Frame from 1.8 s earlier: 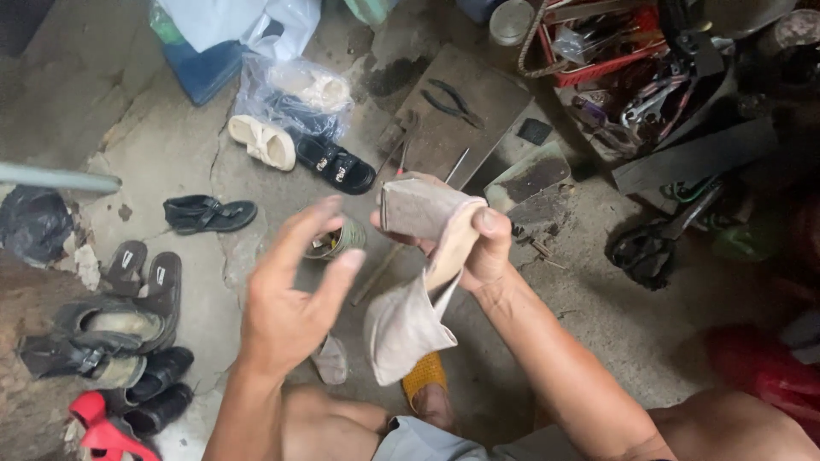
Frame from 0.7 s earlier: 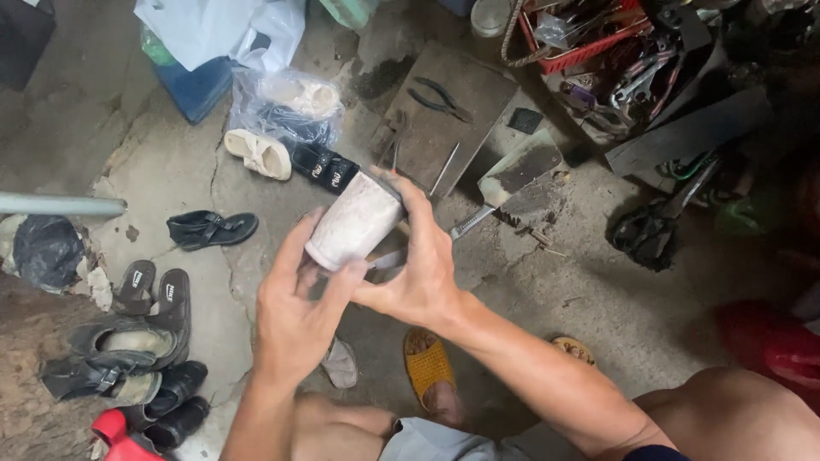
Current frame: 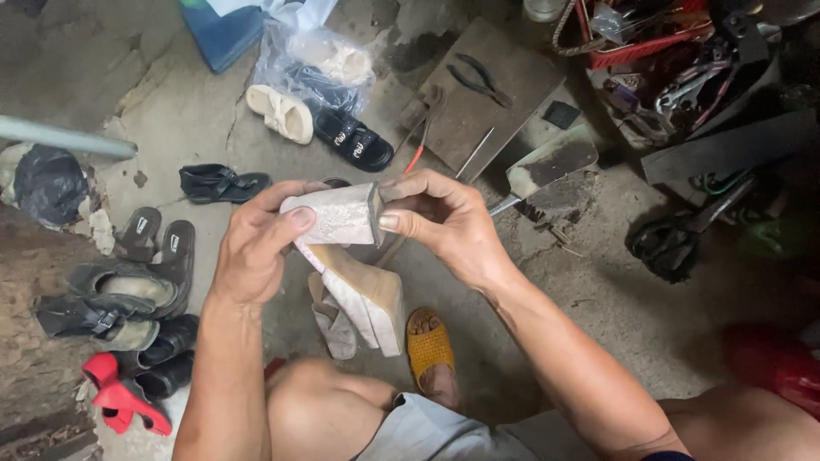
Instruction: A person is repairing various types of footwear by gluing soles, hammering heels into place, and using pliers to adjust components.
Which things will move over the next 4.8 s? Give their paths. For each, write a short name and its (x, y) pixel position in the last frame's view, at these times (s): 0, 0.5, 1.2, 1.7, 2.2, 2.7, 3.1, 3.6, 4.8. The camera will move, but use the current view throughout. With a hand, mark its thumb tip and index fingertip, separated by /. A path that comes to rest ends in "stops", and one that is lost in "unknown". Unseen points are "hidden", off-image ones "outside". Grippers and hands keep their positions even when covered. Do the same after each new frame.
pale block-heel sandal: (348, 256) (348, 259) (352, 246) (339, 240) (408, 235) (358, 301) (349, 302) stops
left hand: (309, 209)/(318, 184) (311, 203)/(331, 181) (335, 209)/(317, 184) (347, 215)/(347, 190) (346, 278)/(319, 266) (334, 273)/(327, 270) (346, 277)/(336, 269) (332, 258)/(322, 256) (344, 224)/(350, 216)
right hand: (377, 222)/(384, 195) (380, 207)/(389, 199) (394, 192)/(389, 174) (363, 251)/(396, 181) (432, 239)/(448, 203) (358, 291)/(385, 281) (355, 301)/(374, 280) (390, 290)/(405, 263) unknown

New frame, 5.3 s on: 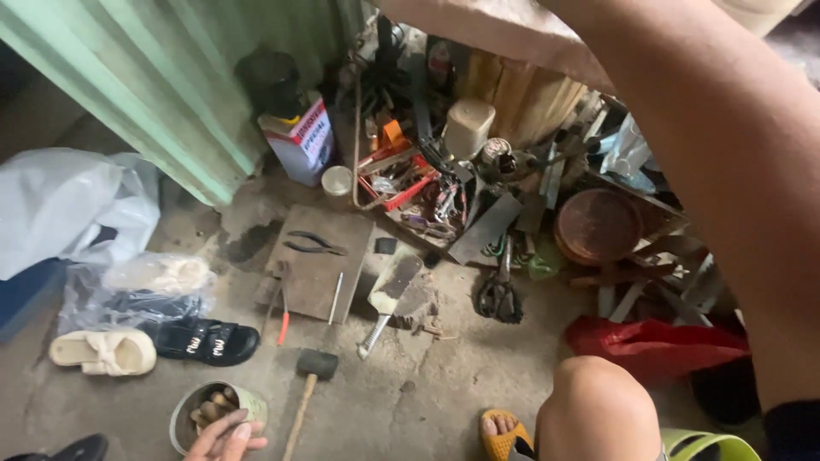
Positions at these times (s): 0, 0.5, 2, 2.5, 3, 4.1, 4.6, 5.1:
left hand: (242, 424)/(250, 415) (211, 419)/(218, 405) (234, 378)/(198, 366) (182, 402)/(154, 400) outside (205, 360)/(200, 354) (129, 400)/(118, 397) (194, 434)/(191, 436)

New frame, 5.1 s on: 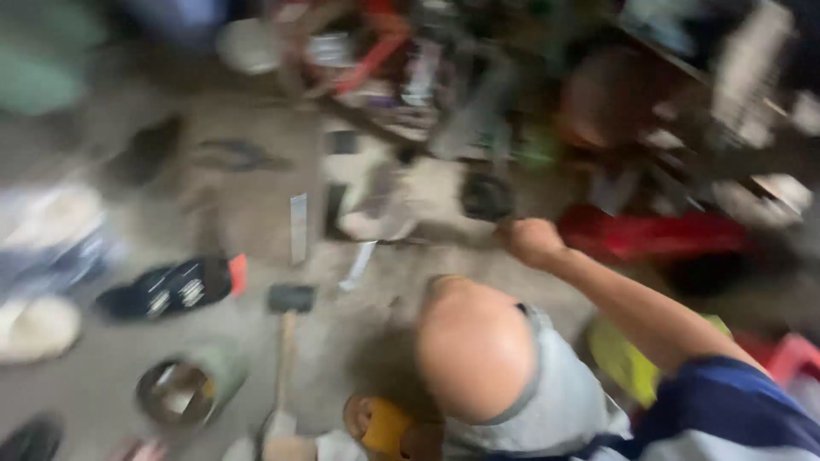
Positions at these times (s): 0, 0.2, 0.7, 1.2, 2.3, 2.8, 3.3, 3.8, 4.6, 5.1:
black two-strap slide sandal: (169, 289) (169, 289) (169, 289) (169, 289) (153, 296) (74, 413) (208, 407) outside outside (155, 431)
left hand: (163, 416)/(159, 414) outside outside/(188, 455) (126, 360)/(125, 352) (166, 324)/(134, 298) (140, 438)/(130, 403) outside/(132, 431) outside (233, 453)/outside (238, 430)/outside
right hand: (503, 243)/(514, 244) (445, 191)/(442, 183) (362, 266)/(329, 249) (390, 285)/(360, 262) (384, 282)/(365, 256) (329, 250)/(301, 232) (294, 305)/(264, 264) (251, 429)/(248, 409) (290, 405)/(271, 353) (258, 392)/(247, 389)

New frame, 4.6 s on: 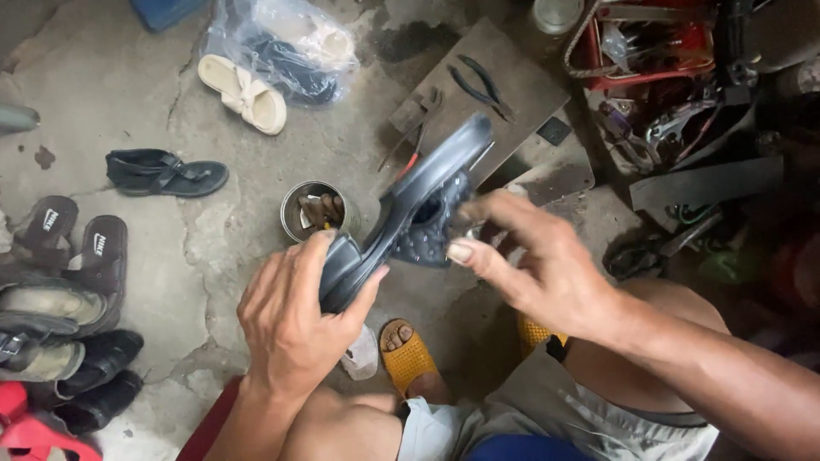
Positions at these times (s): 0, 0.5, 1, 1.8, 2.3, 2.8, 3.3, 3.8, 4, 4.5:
black two-strap slide sandal: (406, 215) (436, 188) (440, 184) (444, 191) (414, 175) (420, 195) (465, 194) (466, 184) (473, 181) (446, 179)
left hand: (383, 262)/(328, 235) (407, 248)/(347, 223) (416, 287)/(376, 222) (419, 291)/(378, 243) (402, 313)/(353, 247) (427, 309)/(378, 264) (462, 303)/(424, 255) (461, 297)/(418, 246) (478, 299)/(434, 250) (379, 278)/(433, 240)
right hand: (466, 256)/(456, 221) (445, 233)/(434, 227) (454, 228)/(450, 231) (445, 236)/(444, 225) (441, 265)/(426, 248) (437, 260)/(435, 245) (471, 249)/(474, 240) (472, 258)/(467, 246) (478, 257)/(476, 250) (503, 269)/(450, 214)

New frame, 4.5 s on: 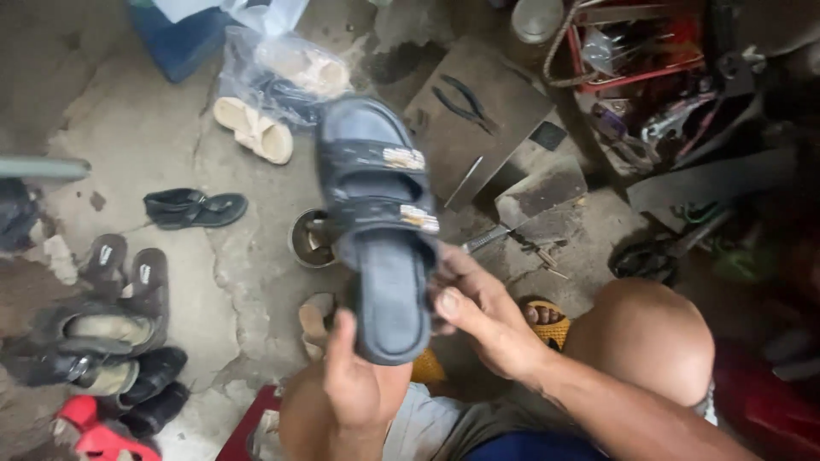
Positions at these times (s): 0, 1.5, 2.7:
black two-strap slide sandal: (379, 228) (443, 222) (308, 161)
left hand: (343, 310)/(394, 271) (417, 274)/(403, 288) (280, 232)/(296, 212)
right hand: (444, 300)/(413, 243) (446, 276)/(448, 257) (415, 300)/(412, 253)

